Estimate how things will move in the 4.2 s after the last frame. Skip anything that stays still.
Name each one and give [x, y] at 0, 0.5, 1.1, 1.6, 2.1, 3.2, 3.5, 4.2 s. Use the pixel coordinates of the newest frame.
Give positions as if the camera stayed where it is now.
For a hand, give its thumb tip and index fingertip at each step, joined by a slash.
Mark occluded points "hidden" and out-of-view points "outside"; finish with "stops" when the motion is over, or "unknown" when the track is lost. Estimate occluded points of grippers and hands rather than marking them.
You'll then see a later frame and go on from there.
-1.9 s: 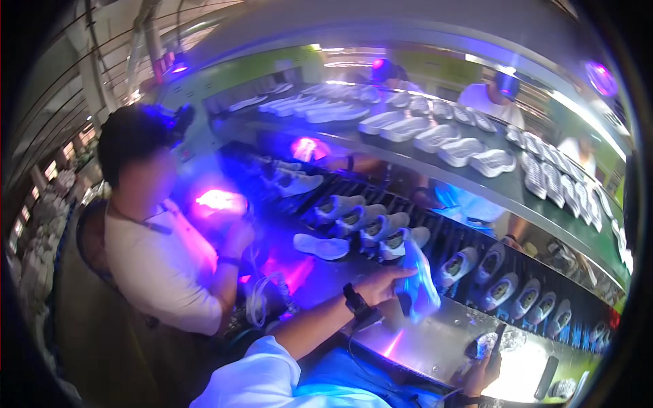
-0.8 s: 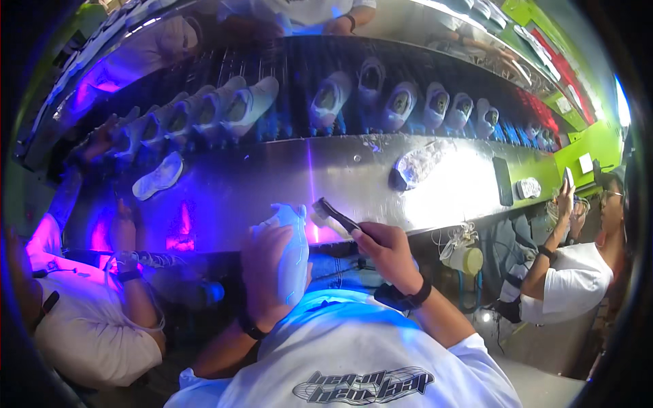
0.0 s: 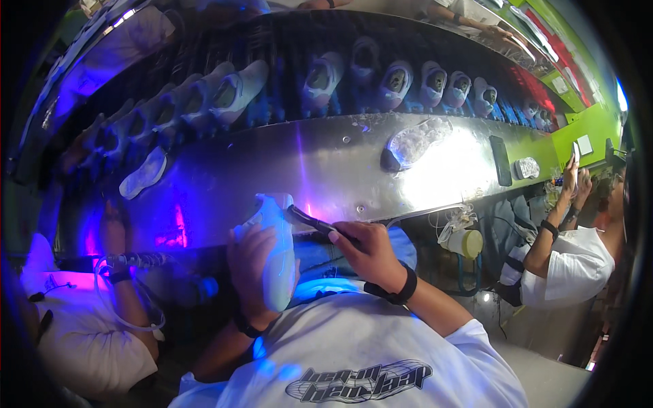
black-handled brush: [314, 223] [326, 261] [363, 238] [337, 207] [324, 219] [346, 231] [349, 268] [388, 275]
white sneaker upper: [273, 251] [282, 252] [312, 222] [286, 194] [273, 178] [295, 266] [285, 256] [284, 248]
left hand: [295, 261]/[276, 238] [301, 262]/[278, 230] [311, 236]/[302, 192] [298, 216]/[282, 173] [286, 217]/[273, 169] [302, 296]/[278, 221] [279, 273]/[262, 230] [261, 249]/[260, 222]
right hand: [333, 234]/[334, 231] [350, 275]/[344, 269] [391, 259]/[392, 241] [357, 221]/[350, 206] [339, 234]/[336, 220] [374, 251]/[372, 237] [380, 279]/[374, 265] [424, 286]/[419, 266]

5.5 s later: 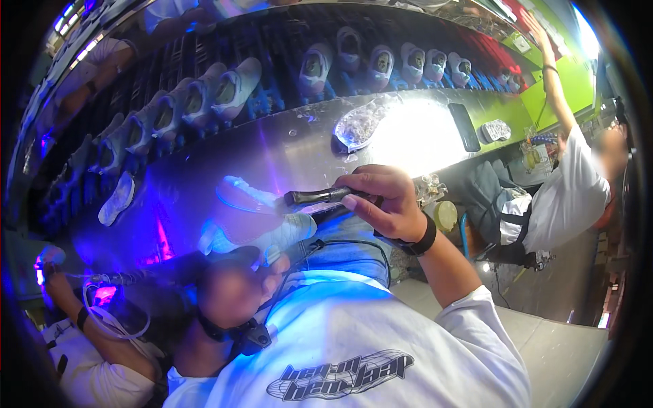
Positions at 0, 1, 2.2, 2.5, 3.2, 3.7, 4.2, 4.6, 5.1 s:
black-handled brush: [318, 196] [365, 138] [362, 142] [352, 146] [274, 211] [258, 233] [255, 245] [265, 272] [286, 260]
white sneaker upper: [255, 219] [276, 182] [297, 74] stops
white sneaker upper: [201, 100] [201, 100] [209, 91] [185, 133] [218, 265] [220, 274] [219, 276] [219, 275] [225, 252]
left hand: [250, 243]/[265, 250] [251, 192]/[256, 171] [213, 98]/[198, 75] [168, 134]/[174, 115] [243, 266]/[219, 241] [243, 271]/[220, 257] [239, 271]/[218, 258] [248, 271]/[216, 247] [243, 251]/[218, 219]
right hand: [348, 202]/[339, 187] [365, 159]/[371, 147] [364, 162]/[370, 150] [357, 165]/[364, 154] [292, 222]/[294, 228] [276, 243]/[279, 242] [274, 254]/[277, 250] [287, 284]/[285, 276] [305, 275]/[302, 259]

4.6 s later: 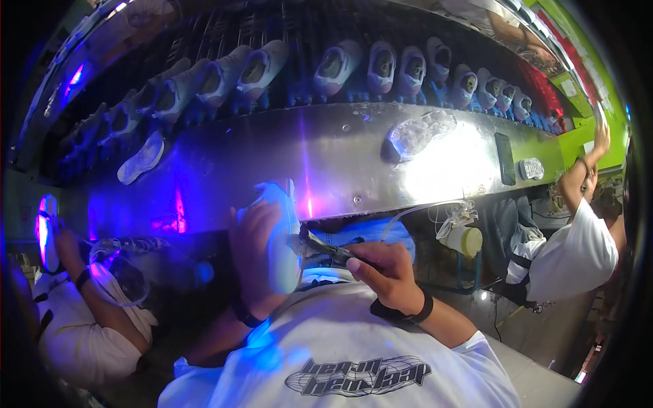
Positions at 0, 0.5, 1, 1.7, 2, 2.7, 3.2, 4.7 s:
black-handled brush: [325, 248] [361, 236] [351, 189] [317, 194] [341, 193] [352, 198] [354, 234] [387, 185]
white sneaker upper: [281, 239] [308, 211] [299, 177] [266, 152] [258, 148] [298, 229] [287, 221] [295, 215]
left hand: [302, 245]/[280, 210] [307, 221]/[296, 178] [295, 199]/[295, 150] [273, 199]/[266, 158] [269, 188]/[248, 130] [304, 260]/[284, 179] [276, 237]/[267, 192] [266, 221]/[299, 235]
right hand: [348, 265]/[344, 257] [379, 255]/[378, 238] [375, 207]/[372, 187] [331, 207]/[330, 194] [355, 211]/[354, 200] [377, 217]/[379, 205] [381, 247]/[377, 235] [432, 198]/[423, 175]

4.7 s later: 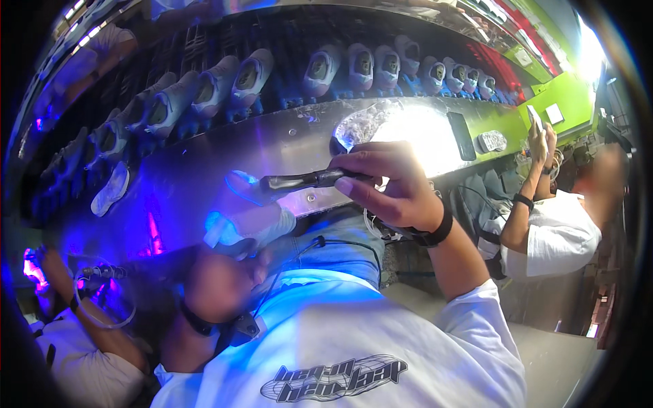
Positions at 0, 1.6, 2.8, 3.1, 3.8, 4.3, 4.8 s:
black-handled brush: [303, 181] [370, 166] [376, 183] [337, 183] [260, 211] [257, 238] [258, 261]
white sneaker upper: [248, 212] [280, 128] [310, 54] stops
white sneaker upper: [212, 88] [212, 88] [218, 97] [212, 156] [237, 258] stops
left hand: [226, 220]/[255, 228] [278, 125]/[274, 106] [221, 92]/[212, 75] [184, 159]/[183, 136] [241, 271]/[216, 246] [238, 271]/[213, 252] [236, 271]/[211, 251]
right hand: [342, 186]/[335, 168] [379, 189]/[374, 183] [383, 200]/[378, 196] [351, 213]/[352, 205] [276, 221]/[280, 220] [276, 244]/[278, 238] [280, 269]/[281, 266]

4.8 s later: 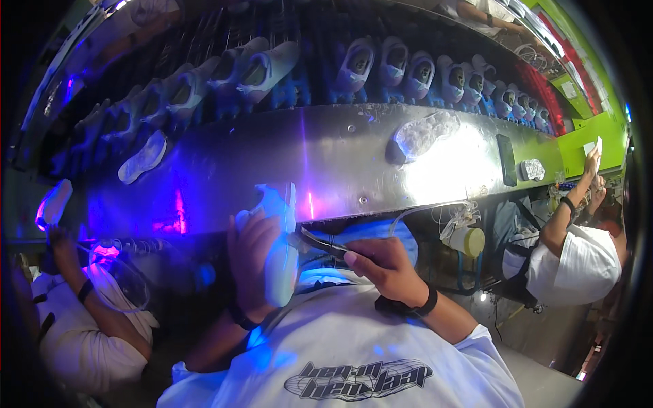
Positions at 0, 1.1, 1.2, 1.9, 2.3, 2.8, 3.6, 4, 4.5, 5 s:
black-handled brush: [322, 244] [355, 199] [347, 189] [321, 193] [327, 190] [317, 186] [320, 234] [315, 201] [293, 171] [298, 180]
white sneaker upper: [278, 245] [301, 184] [295, 174] [260, 147] [259, 191] [265, 223] [239, 196] [248, 196] [240, 197] [234, 199]
left hand: [294, 251]/[278, 224] [301, 203]/[300, 157] [299, 199]/[296, 152] [268, 187]/[254, 128] [263, 199]/[245, 151] [263, 237]/[252, 171] [225, 186]/[226, 150] [222, 182]/[235, 173] [210, 194]/[245, 202] [220, 210]/[242, 223]
right hand: [346, 255]/[344, 254] [385, 215]/[381, 196] [373, 204]/[368, 187] [333, 208]/[333, 198] [345, 208]/[345, 200] [342, 208]/[344, 197] [353, 249]/[352, 232] [359, 220]/[358, 201] [342, 183]/[334, 160] [330, 190]/[326, 171]

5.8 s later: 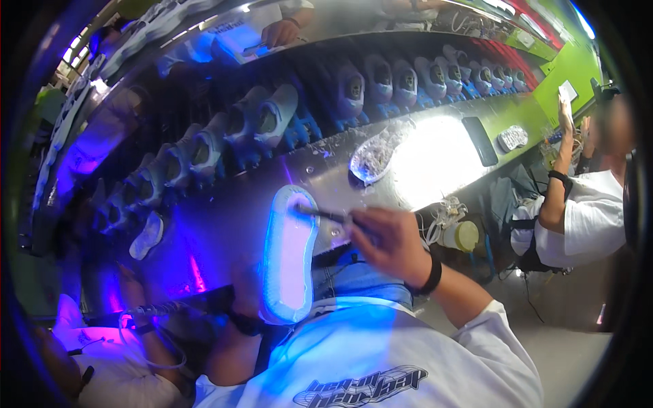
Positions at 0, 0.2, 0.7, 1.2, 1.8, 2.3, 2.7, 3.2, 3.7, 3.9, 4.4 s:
black-handled brush: [326, 214] [330, 243] [395, 165] [389, 172] [388, 161] [387, 159] [387, 157] [384, 155] [375, 166] [326, 211] [296, 247]
white sneaker upper: [289, 255] [283, 246] [316, 115] [326, 100] stops
white sneaker upper: [242, 117] [242, 117] hidden hidden [249, 115] [219, 226] [238, 234] [298, 288] [200, 265] [184, 250] [224, 283]
left hand: [244, 247]/[292, 245] [242, 245]/[274, 237] [318, 112]/[307, 90] [304, 100]/[296, 94] [252, 117]/[245, 104] [204, 230]/[204, 199] [247, 245]/[233, 211] [309, 294]/[301, 259] [178, 278]/[191, 246] [205, 268]/[178, 232] [252, 295]/[220, 260]
right hand: [350, 232]/[350, 226] [358, 244]/[357, 230] [390, 184]/[401, 171] [389, 190]/[399, 175] [388, 179]/[395, 167] [388, 179]/[396, 166] [386, 177]/[395, 163] [385, 174]/[392, 162] [380, 200]/[377, 189] [344, 242]/[343, 225] [311, 260]/[315, 257]

